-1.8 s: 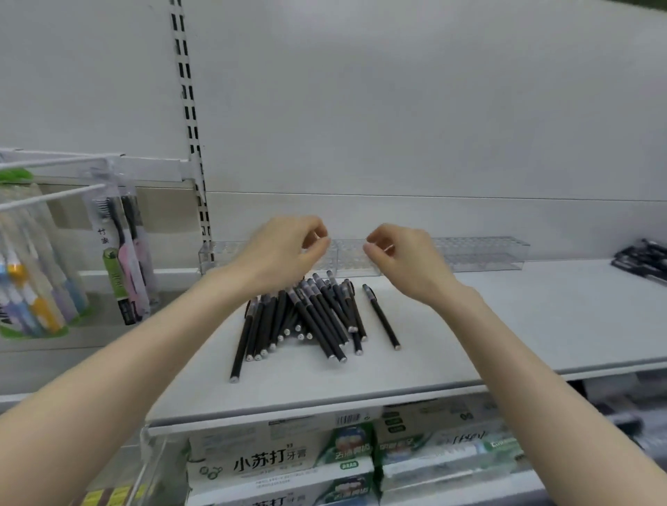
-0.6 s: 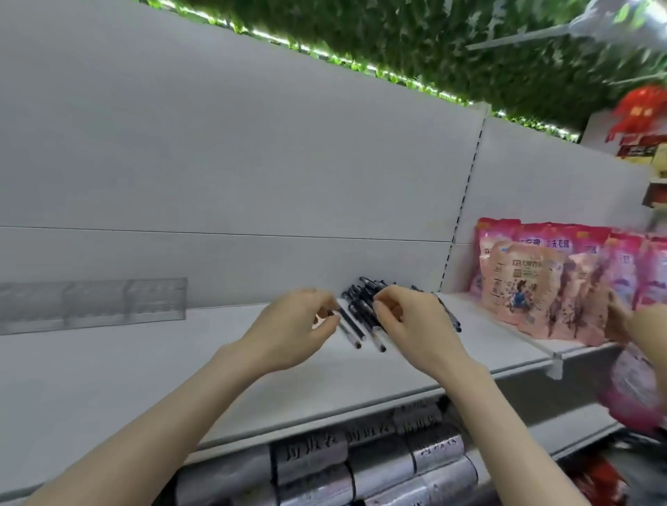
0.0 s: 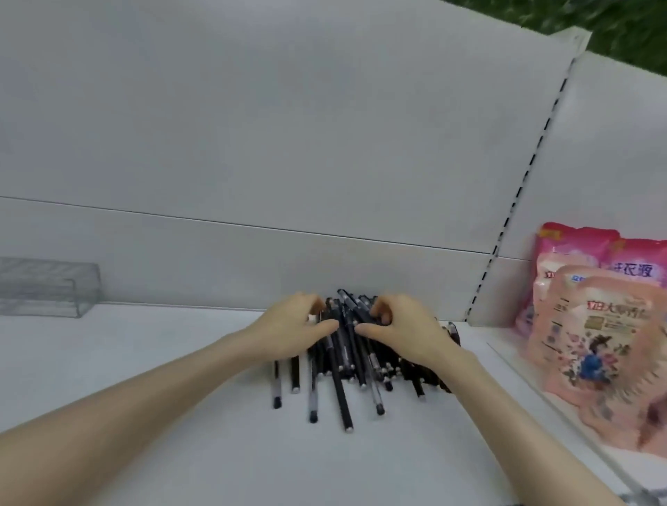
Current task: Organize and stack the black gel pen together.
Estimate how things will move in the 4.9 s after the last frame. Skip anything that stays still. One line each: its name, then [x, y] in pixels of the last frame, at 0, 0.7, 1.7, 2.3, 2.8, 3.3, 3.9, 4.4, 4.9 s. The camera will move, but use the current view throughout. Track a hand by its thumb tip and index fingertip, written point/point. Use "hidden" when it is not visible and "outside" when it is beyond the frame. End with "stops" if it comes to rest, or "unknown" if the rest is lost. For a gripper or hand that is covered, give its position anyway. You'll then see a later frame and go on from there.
bunch of black gel pens: hidden [375, 297] [370, 317] [384, 300] [383, 300] [372, 301] [348, 336] [370, 333] [403, 309]
left hand: [339, 319]/[326, 308] [347, 326]/[316, 310] [350, 283]/[343, 269] [337, 326]/[311, 328] [332, 266]/[335, 262] [347, 284]/[336, 227] [366, 293]/[374, 269] [279, 366]/[259, 370] [349, 309]/[349, 331]
right hand: [352, 323]/[373, 316] [378, 302]/[378, 303] [353, 307]/[333, 320] [362, 299]/[354, 311] [359, 291]/[341, 298] [358, 293]/[334, 299] [314, 341]/[317, 351] [334, 311]/[344, 335] [373, 285]/[383, 310]

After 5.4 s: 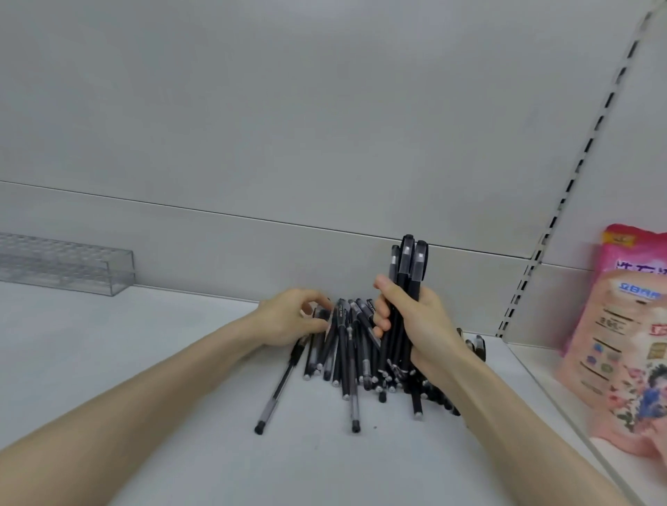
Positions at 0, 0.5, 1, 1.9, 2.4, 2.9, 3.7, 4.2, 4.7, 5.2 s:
bunch of black gel pens: [404, 299] [397, 303] [395, 309] [367, 321] [377, 315] [341, 321] [355, 313] [357, 310] [342, 320] [274, 322]
left hand: [335, 326]/[331, 310] [336, 327]/[307, 308] [332, 325]/[310, 329] [332, 261]/[347, 275] [319, 259]/[337, 267] [352, 273]/[367, 267] [304, 320]/[285, 323] [316, 302]/[298, 314] [334, 259]/[329, 261] [314, 286]/[310, 263]
right hand: [373, 275]/[377, 289] [368, 279]/[371, 298] [365, 285]/[367, 303] [332, 306]/[331, 319] [343, 289]/[335, 301] [306, 308]/[310, 324] [325, 292]/[330, 305] [325, 300]/[325, 304] [309, 308]/[309, 303] [242, 332]/[253, 338]

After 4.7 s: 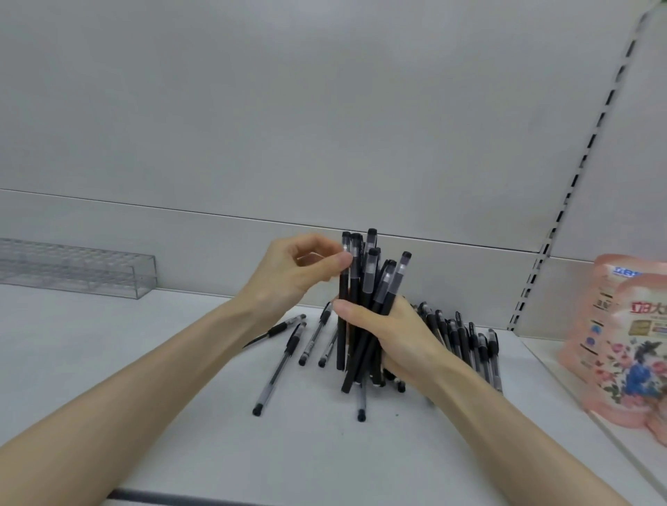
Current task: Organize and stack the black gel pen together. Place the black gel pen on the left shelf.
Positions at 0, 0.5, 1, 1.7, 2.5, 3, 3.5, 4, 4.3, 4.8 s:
bunch of black gel pens: [365, 310] [306, 311] outside outside outside outside outside hidden hidden hidden
left hand: [353, 254]/[348, 257] [338, 279]/[334, 257] outside outside outside outside outside outside outside [255, 287]/[262, 298]
right hand: [331, 301]/[331, 296] [271, 324]/[282, 329] outside outside outside outside outside outside outside [317, 291]/[326, 300]

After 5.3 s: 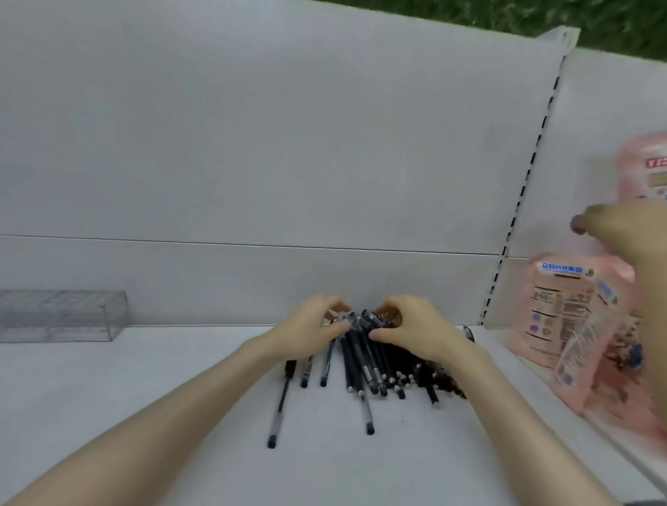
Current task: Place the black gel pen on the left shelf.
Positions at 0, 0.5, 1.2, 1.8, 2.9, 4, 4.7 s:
bunch of black gel pens: hidden [367, 321] [382, 316] [376, 318] [396, 316] [405, 316] [432, 311]
left hand: [349, 320]/[349, 308] [353, 322]/[355, 305] [339, 348]/[332, 322] [324, 341]/[307, 351] [355, 348]/[328, 350] [346, 339]/[335, 358] [398, 339]/[369, 337]
right hand: [366, 330]/[376, 315] [370, 323]/[368, 323] [362, 309]/[365, 316] [353, 315]/[349, 331] [367, 306]/[367, 316] [370, 305]/[394, 321] [404, 289]/[409, 304]

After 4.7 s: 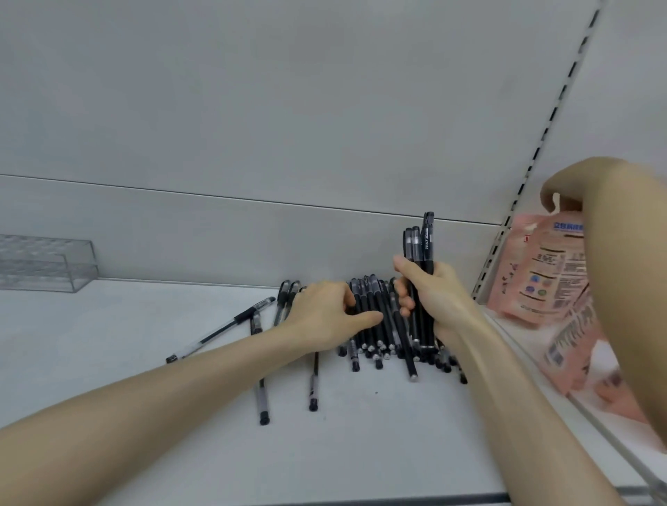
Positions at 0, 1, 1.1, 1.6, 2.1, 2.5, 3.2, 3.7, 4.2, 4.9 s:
bunch of black gel pens: [421, 280] [419, 281] [416, 282] [393, 282] [371, 273] [364, 298] [339, 341] outside outside outside
left hand: [381, 308]/[351, 304] [361, 302]/[339, 306] [352, 300]/[331, 304] [346, 267]/[344, 284] [376, 297]/[351, 319] [336, 277]/[330, 281] [378, 298]/[386, 264] outside outside outside
right hand: [392, 255]/[397, 272] [388, 264]/[392, 280] [383, 268]/[394, 288] [360, 255]/[365, 279] [333, 250]/[349, 267] [330, 267]/[333, 301] [294, 350]/[299, 353] outside unknown

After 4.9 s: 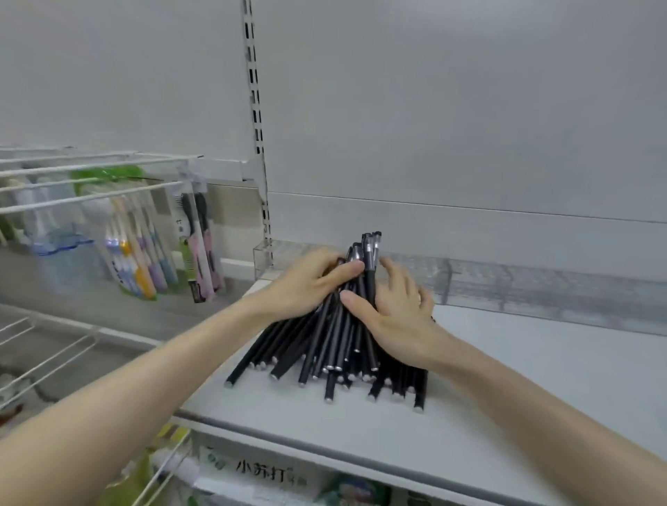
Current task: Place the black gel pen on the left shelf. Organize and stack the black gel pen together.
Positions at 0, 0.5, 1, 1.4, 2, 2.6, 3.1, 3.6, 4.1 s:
bunch of black gel pens: [354, 303] [344, 327] [339, 326] [348, 326] hidden hidden hidden hidden hidden
left hand: [365, 257]/[345, 286] [343, 318]/[348, 277] [337, 311]/[346, 274] [345, 287]/[348, 275] outside outside outside outside outside
right hand: [343, 290]/[356, 267] [352, 297]/[374, 275] [349, 303]/[366, 278] [378, 283]/[391, 272] outside outside outside outside outside

